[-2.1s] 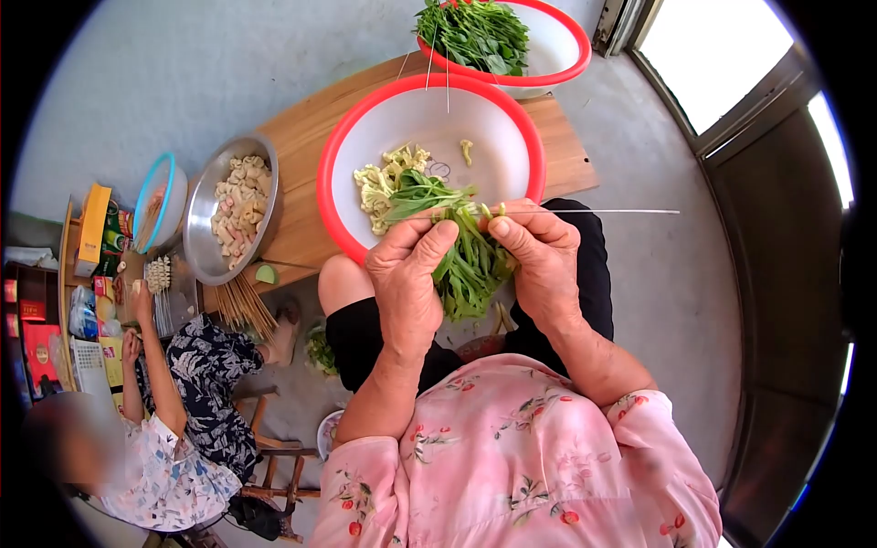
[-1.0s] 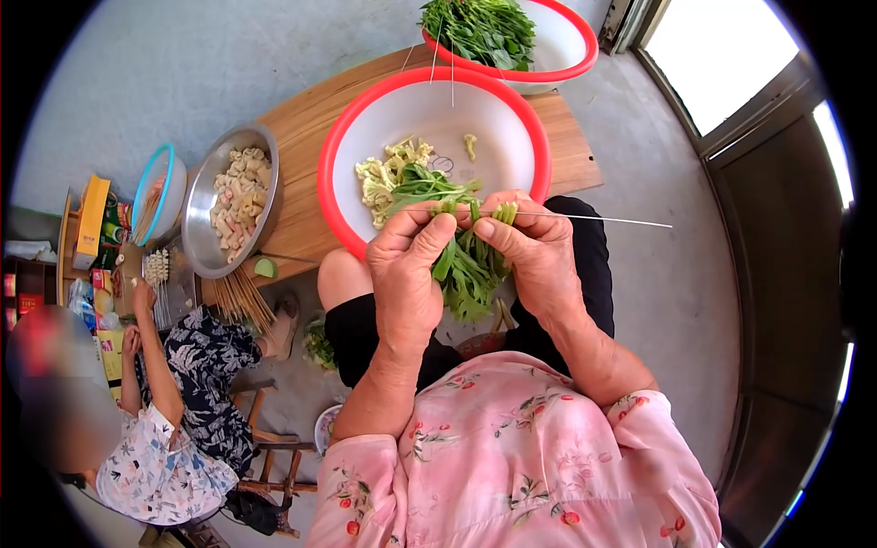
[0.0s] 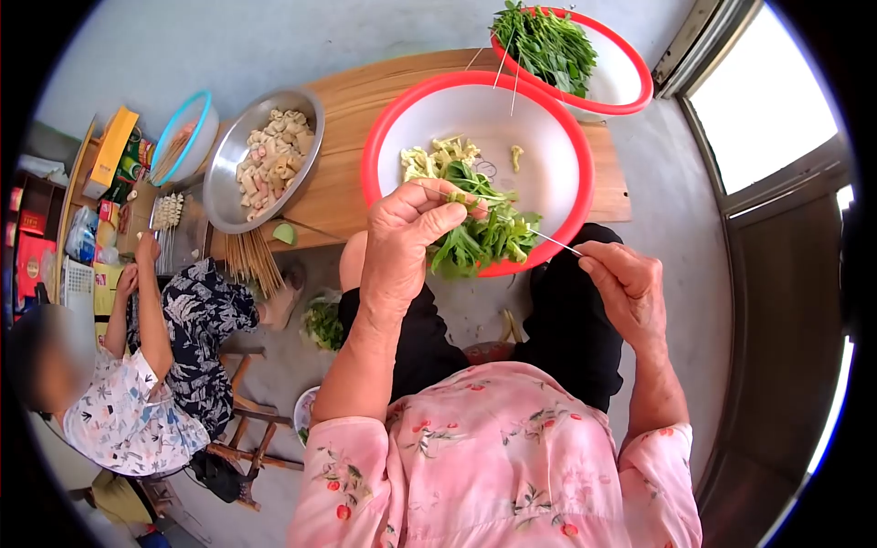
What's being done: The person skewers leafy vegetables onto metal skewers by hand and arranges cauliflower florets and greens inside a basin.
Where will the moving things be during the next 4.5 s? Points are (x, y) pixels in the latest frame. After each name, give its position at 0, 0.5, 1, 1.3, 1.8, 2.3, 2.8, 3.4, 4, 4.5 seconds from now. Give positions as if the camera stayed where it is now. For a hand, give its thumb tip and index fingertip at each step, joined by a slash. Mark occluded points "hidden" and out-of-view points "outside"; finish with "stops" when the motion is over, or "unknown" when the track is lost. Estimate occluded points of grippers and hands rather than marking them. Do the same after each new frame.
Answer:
metal skewer threaded with leafy greens: (482, 230) (476, 221) (459, 190) (451, 188) (454, 208) (464, 204) (456, 188) (459, 182) (605, 82) (625, 46)
left hand: (460, 208)/(464, 193) (442, 187)/(447, 175) (475, 210)/(464, 197) (473, 212)/(456, 200) (449, 207)/(443, 196) (462, 222)/(458, 218) (459, 222)/(449, 211) (496, 206)/(502, 211) (459, 128)/(463, 130) (434, 109)/(437, 112)
right hand: (588, 260)/(584, 247) (586, 258)/(581, 245) (564, 244)/(565, 235) (550, 248)/(549, 241) (537, 255)/(535, 247) (534, 257)/(533, 253) (544, 246)/(539, 243) (539, 289)/(536, 275) (656, 155)/(648, 155) (658, 77)/(650, 82)

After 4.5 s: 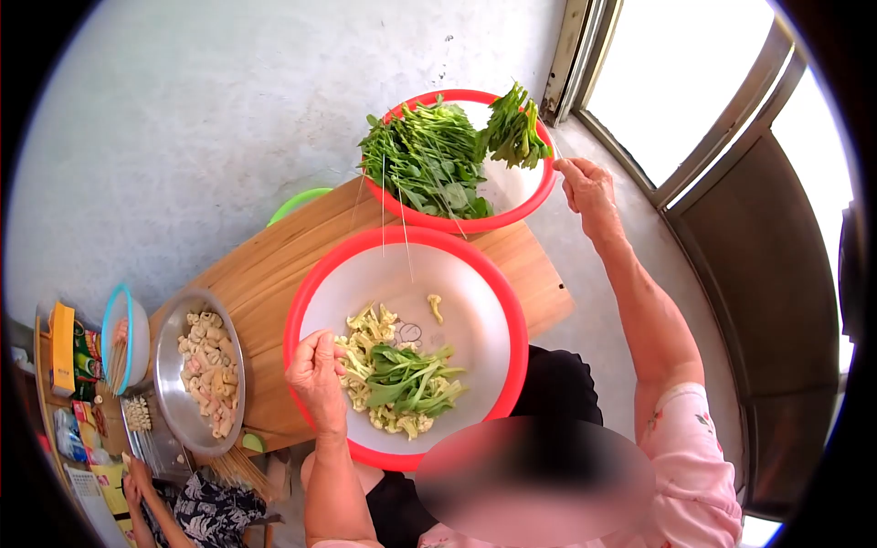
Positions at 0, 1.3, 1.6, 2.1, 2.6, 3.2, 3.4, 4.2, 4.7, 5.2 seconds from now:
metal skewer threaded with leafy greens: (513, 129) (438, 142) stops
left hand: (328, 337)/(333, 333) (332, 331)/(339, 328) (301, 358)/(308, 357) (296, 442)/(298, 436) (310, 439)/(308, 433) (287, 426)/(287, 420) (259, 454)/(260, 449) (292, 471)/(292, 470) (298, 442)/(306, 451) (306, 440)/(311, 444)
right hand: (562, 162)/(554, 171) (473, 191)/(478, 191) (502, 299)/(501, 290) (493, 430)/(491, 420) (486, 474)/(487, 468) (493, 448)/(496, 444) (485, 446)/(487, 441) (486, 442)/(488, 439) stops

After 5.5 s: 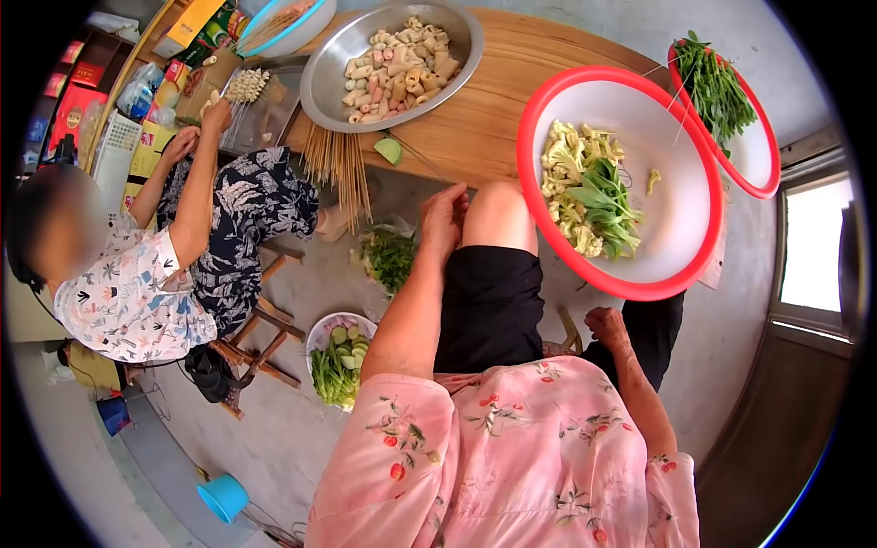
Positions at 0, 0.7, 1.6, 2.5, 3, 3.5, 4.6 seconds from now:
thin metal skewer: (428, 163) (512, 269) (717, 336) (715, 351) (715, 347) (716, 345) (705, 353)
left hand: (460, 184)/(460, 189) (519, 275)/(517, 283) (646, 257)/(647, 249) (638, 224)/(647, 203) (650, 219)/(659, 210) (664, 249)/(674, 242) (666, 197)/(669, 186)
right hand: (587, 320)/(587, 319) (599, 337)/(599, 331) (716, 310)/(712, 300) (716, 324)/(711, 316) (716, 321)/(710, 313) (715, 320)/(710, 311) (703, 322)/(694, 318)

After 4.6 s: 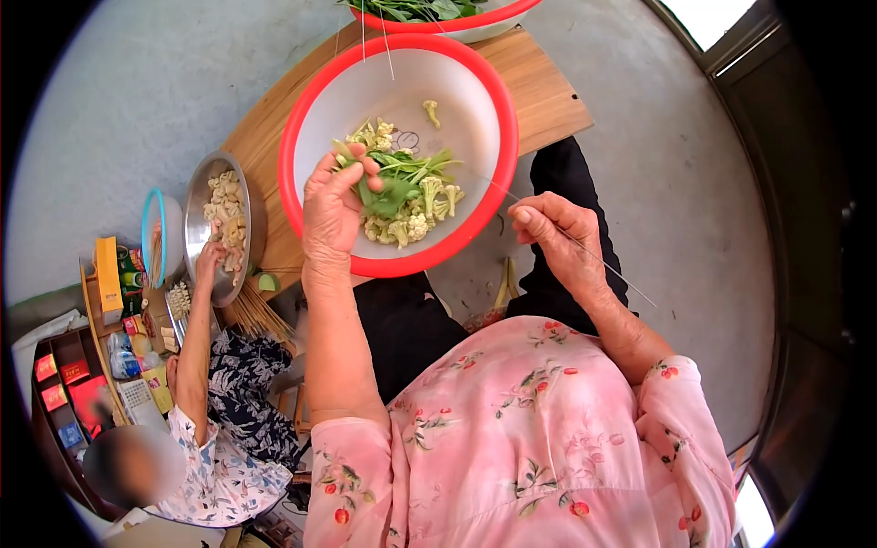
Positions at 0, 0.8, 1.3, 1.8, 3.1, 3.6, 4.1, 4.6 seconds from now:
thin metal skewer: (565, 233) (566, 227) (570, 226) (571, 229) (503, 215) (500, 279) (460, 310) (460, 302)
bunch of leafy greens: (393, 181) (413, 179) (422, 170) (415, 168) (341, 245) (372, 285) (388, 285) (389, 282)
left hand: (364, 165)/(366, 148) (402, 170)/(395, 173) (405, 169)/(406, 155) (414, 171)/(421, 153) (322, 232)/(318, 216) (366, 269)/(360, 253) (379, 266)/(349, 227) (383, 269)/(343, 225)
right hand: (518, 213)/(513, 215) (523, 205)/(520, 209) (527, 204)/(522, 209) (528, 206)/(521, 210) (444, 209)/(450, 203) (457, 266)/(456, 270) (406, 311)/(427, 308) (404, 297)/(426, 299)

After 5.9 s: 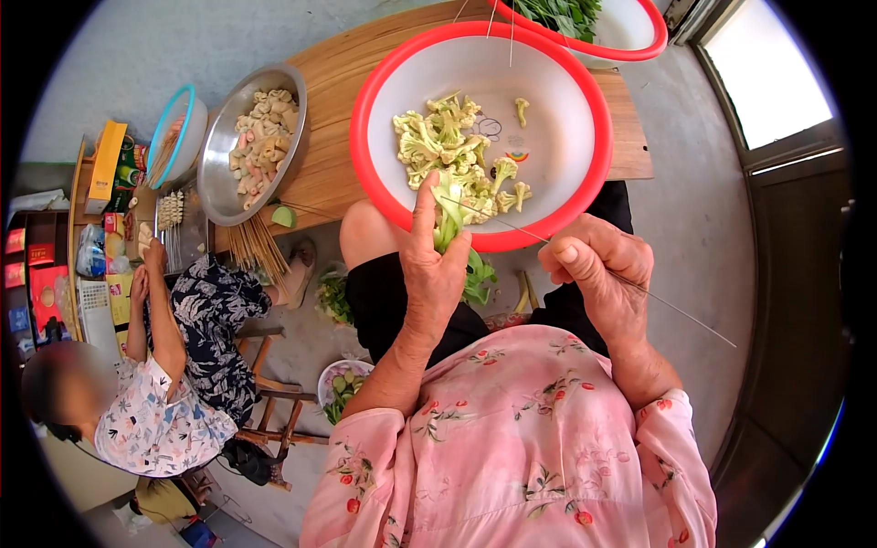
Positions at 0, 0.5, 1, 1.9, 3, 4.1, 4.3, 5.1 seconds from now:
thin metal skewer: (589, 260) (600, 266) (611, 245) (610, 258) (570, 211) (615, 129) (590, 144) (610, 218)
bunch of leafy greens: (459, 247) (476, 245) (455, 242) (442, 231) (457, 217) (432, 144) (428, 152) (455, 187)
left hand: (463, 231)/(432, 176) (486, 243)/(447, 172) (452, 212)/(443, 182) (442, 208)/(419, 190) (428, 186)/(442, 170) (377, 123)/(391, 116) (409, 123)/(407, 114) (452, 161)/(438, 148)
right hand: (563, 244)/(559, 263) (563, 238)/(553, 256) (626, 222)/(589, 242) (595, 232)/(570, 249) (607, 191)/(576, 219) (656, 144)/(639, 151) (637, 146)/(614, 158) (592, 195)/(569, 206)

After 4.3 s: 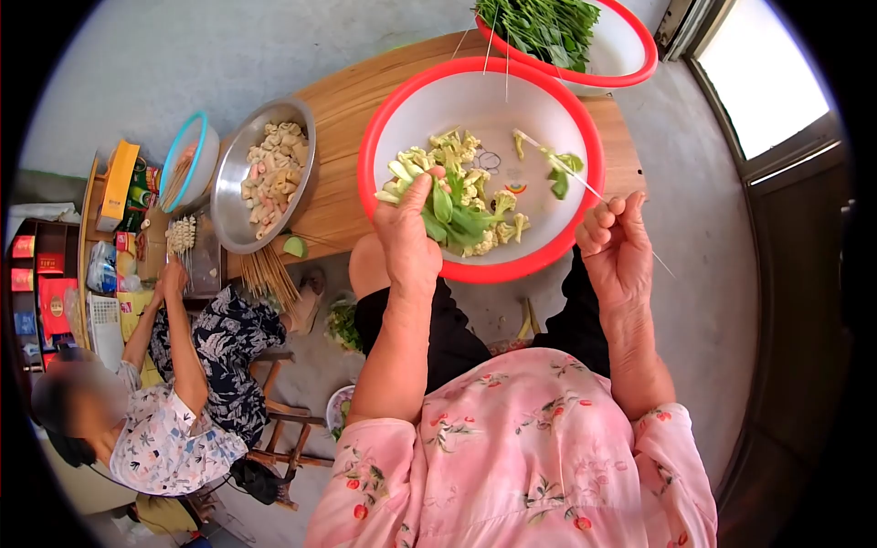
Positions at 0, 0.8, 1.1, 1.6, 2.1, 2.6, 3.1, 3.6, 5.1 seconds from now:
thin metal skewer: (599, 196) (616, 276) (617, 282) (615, 276) (621, 284) (620, 292) (612, 302) (625, 269) (603, 289)
bunch of leafy greens: (441, 203) (468, 241) (470, 245) (482, 251) (479, 253) (481, 256) (483, 255) (487, 260) (476, 253)
left hand: (422, 175)/(420, 164) (464, 215)/(451, 202) (470, 219)/(455, 208) (477, 222)/(474, 211) (471, 224)/(466, 213) (475, 226)/(472, 219) (476, 233)/(471, 227) (465, 226)/(468, 215) (460, 216)/(460, 197)
right hand: (645, 195)/(623, 211) (599, 255)/(577, 263) (598, 259)/(576, 267) (606, 248)/(576, 262) (615, 261)/(589, 276) (596, 270)/(575, 285) (591, 276)/(566, 289) (630, 241)/(597, 255) (588, 269)/(568, 285)

